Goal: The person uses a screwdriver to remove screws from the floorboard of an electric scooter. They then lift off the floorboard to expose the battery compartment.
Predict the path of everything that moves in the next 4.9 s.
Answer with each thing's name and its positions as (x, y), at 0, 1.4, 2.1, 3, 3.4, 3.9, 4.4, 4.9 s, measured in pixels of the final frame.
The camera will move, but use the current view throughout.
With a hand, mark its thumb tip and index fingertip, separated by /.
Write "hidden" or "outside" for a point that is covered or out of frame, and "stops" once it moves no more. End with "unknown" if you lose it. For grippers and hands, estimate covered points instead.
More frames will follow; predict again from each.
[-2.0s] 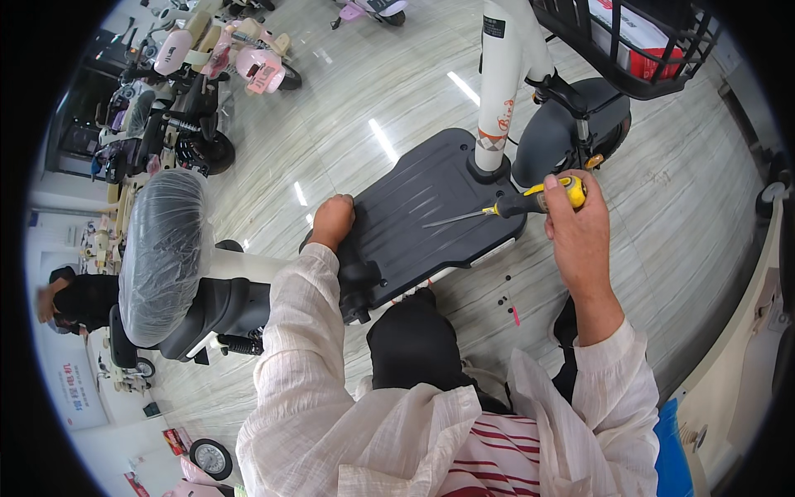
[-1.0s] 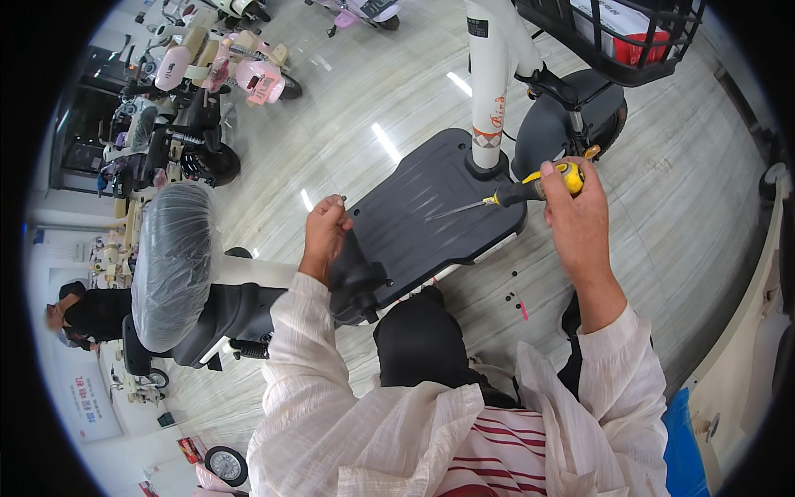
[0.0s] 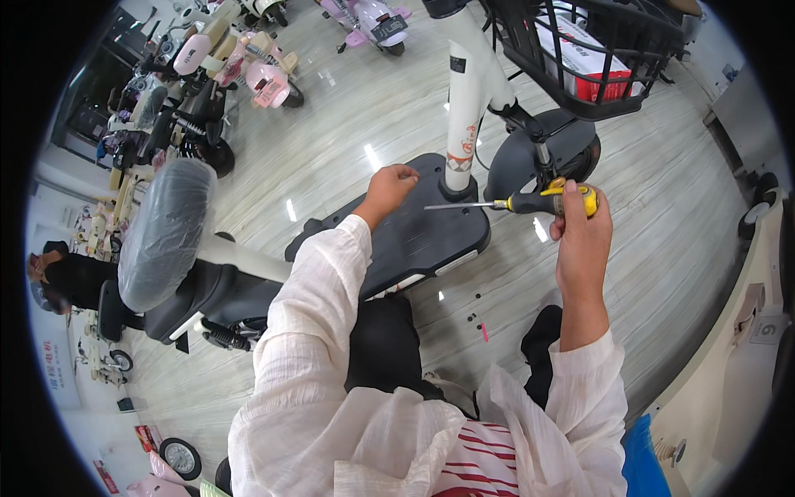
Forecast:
yellow and black screwdriver: (511, 204) (542, 202) (594, 204) (619, 259) (612, 275) (618, 270) (587, 268) (593, 266)
left hand: (414, 178)/(414, 176) (429, 172)/(427, 169) (457, 229)/(464, 238) (470, 310)/(474, 309) (480, 315)/(482, 312) (491, 314)/(489, 305) (420, 259)/(430, 262) (401, 246)/(419, 249)
right hand: (571, 182)/(569, 188) (598, 190)/(593, 197) (648, 191)/(633, 195) (674, 246)/(660, 248) (676, 271)/(657, 266) (675, 263)/(661, 266) (641, 242)/(627, 248) (644, 241)/(629, 242)

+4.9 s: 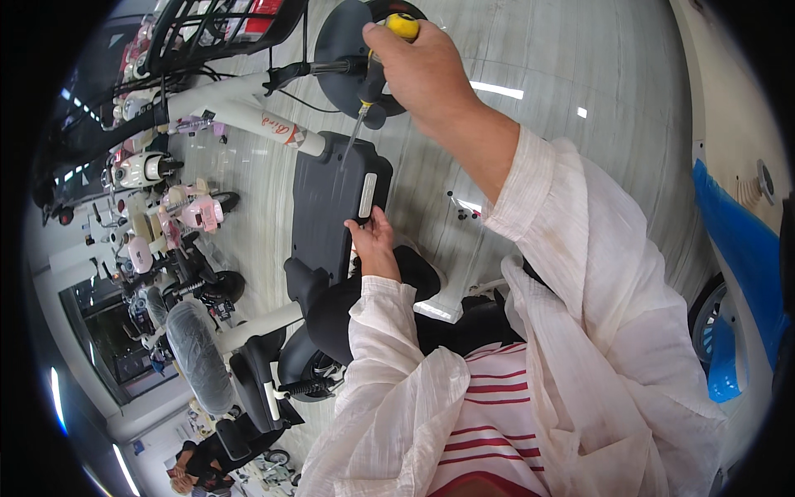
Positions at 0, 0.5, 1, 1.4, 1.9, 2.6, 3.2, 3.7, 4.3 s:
yellow and black screwdriver: (368, 102) (354, 91) (355, 96) (383, 70) (480, 170) (438, 184) (418, 176) (435, 202) (425, 206)
left hand: (341, 223)/(360, 210) (331, 227)/(353, 215) (335, 223)/(356, 213) (308, 215)/(316, 212) (367, 229)/(342, 188) (364, 223)/(339, 182) (336, 225)/(355, 234) (334, 224)/(358, 223) (326, 225)/(353, 224)
right hand: (369, 33)/(381, 46) (353, 25)/(374, 37) (349, 33)/(372, 44) (372, 84)/(399, 83) (473, 176)/(485, 172) (463, 168)/(459, 179) (425, 192)/(413, 194) (425, 208)/(430, 209) (405, 209)/(411, 212)

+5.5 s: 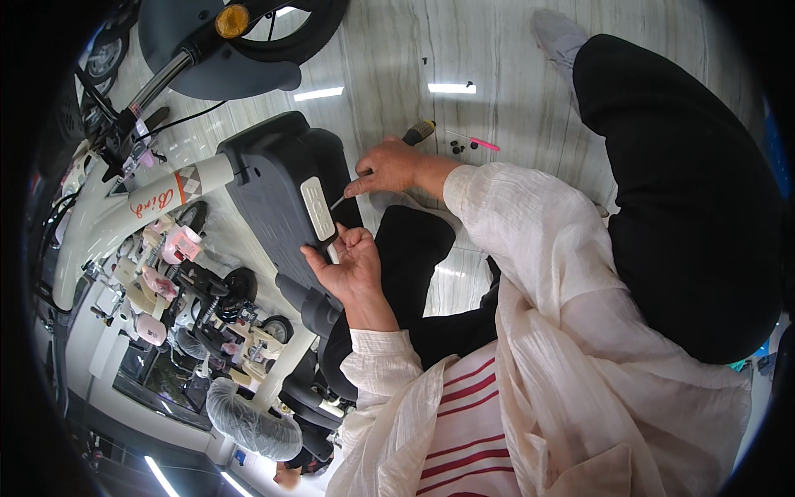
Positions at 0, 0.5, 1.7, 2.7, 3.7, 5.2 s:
yellow and black screwdriver: (383, 163) (411, 156) (394, 183) (409, 195) (419, 141) (325, 170)
left hand: (298, 249)/(325, 225) (297, 247)/(325, 225) (303, 246)/(325, 223) (298, 248)/(324, 214) (297, 247)/(319, 225) (321, 197)/(315, 174)
right hand: (348, 198)/(376, 186) (348, 201)/(389, 185) (335, 214)/(360, 209) (334, 219)/(367, 219) (370, 154)/(385, 153) (320, 183)/(320, 178)

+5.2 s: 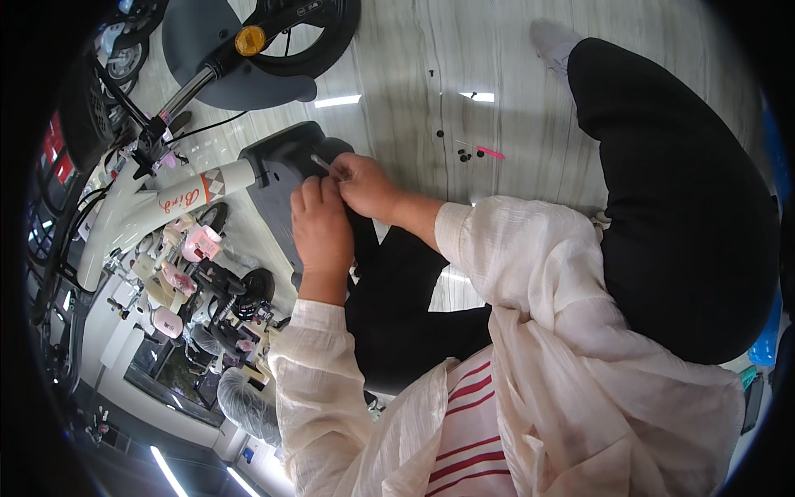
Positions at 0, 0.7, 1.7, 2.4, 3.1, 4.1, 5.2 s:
yellow and black screwdriver: (338, 175) (344, 203) (346, 239) (360, 222) (554, 123) stops
pink plastic pry tool: (491, 153) (491, 153) (491, 153) (491, 153) (491, 153) hidden (344, 173)
left hand: (333, 200)/(329, 178) (266, 252)/(258, 242) (253, 301)/(252, 291) (293, 234)/(284, 215) (282, 249)/(276, 232) (275, 263)/(275, 247) (280, 254)/(284, 238)
right hand: (333, 187)/(334, 183) (342, 196)/(335, 179) (341, 160)/(346, 167) (353, 160)/(352, 159) (497, 104)/(505, 91) (413, 150)/(410, 148) (355, 168)/(350, 170)

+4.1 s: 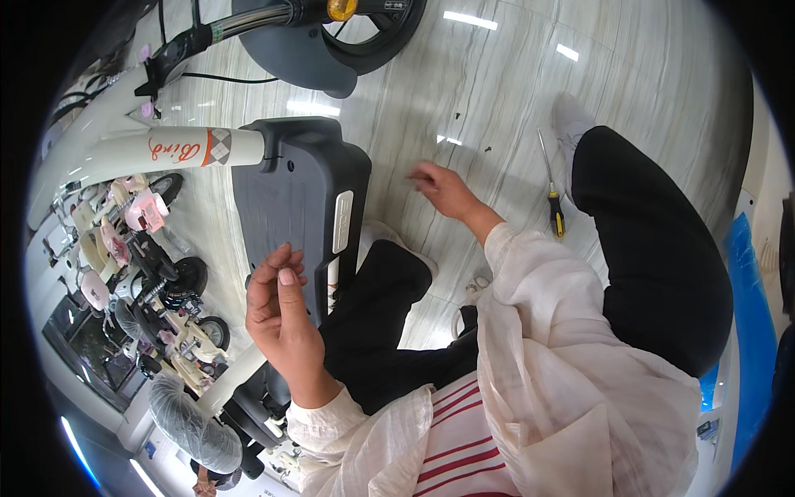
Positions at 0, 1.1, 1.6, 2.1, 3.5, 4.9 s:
left hand: (285, 271)/(283, 251) (292, 262)/(295, 243) (299, 253)/(274, 228) (318, 255)/(282, 221) (330, 270)/(298, 221) (322, 239)/(315, 201)
right hand: (420, 185)/(416, 182) (372, 187)/(365, 187) (368, 192)/(358, 194) (375, 190)/(366, 189) (352, 212)/(361, 207) (347, 225)/(373, 216)

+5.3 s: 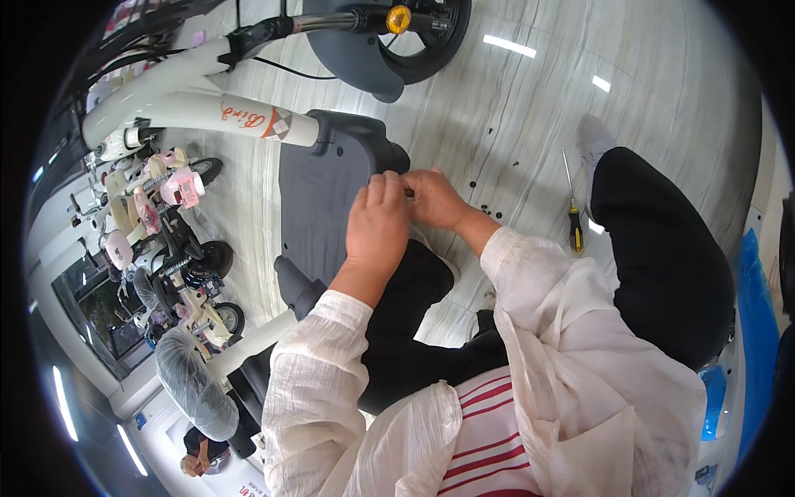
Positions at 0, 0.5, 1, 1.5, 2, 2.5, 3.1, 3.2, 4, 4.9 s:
left hand: (398, 206)/(396, 179) (408, 186)/(396, 170) (405, 178)/(396, 171) (406, 172)/(399, 159) (311, 221)/(310, 210) (364, 241)/(338, 208) (364, 239)/(342, 205) (362, 240)/(341, 206) (359, 239)/(337, 206) (399, 196)/(396, 168)
right hand: (393, 205)/(403, 200) (415, 194)/(426, 190) (514, 195)/(523, 198) (400, 200)/(394, 168) (389, 198)/(389, 179) (392, 190)/(391, 178) (397, 188)/(397, 177) (393, 193)/(393, 179) (391, 194)/(388, 181) (398, 194)/(395, 162)

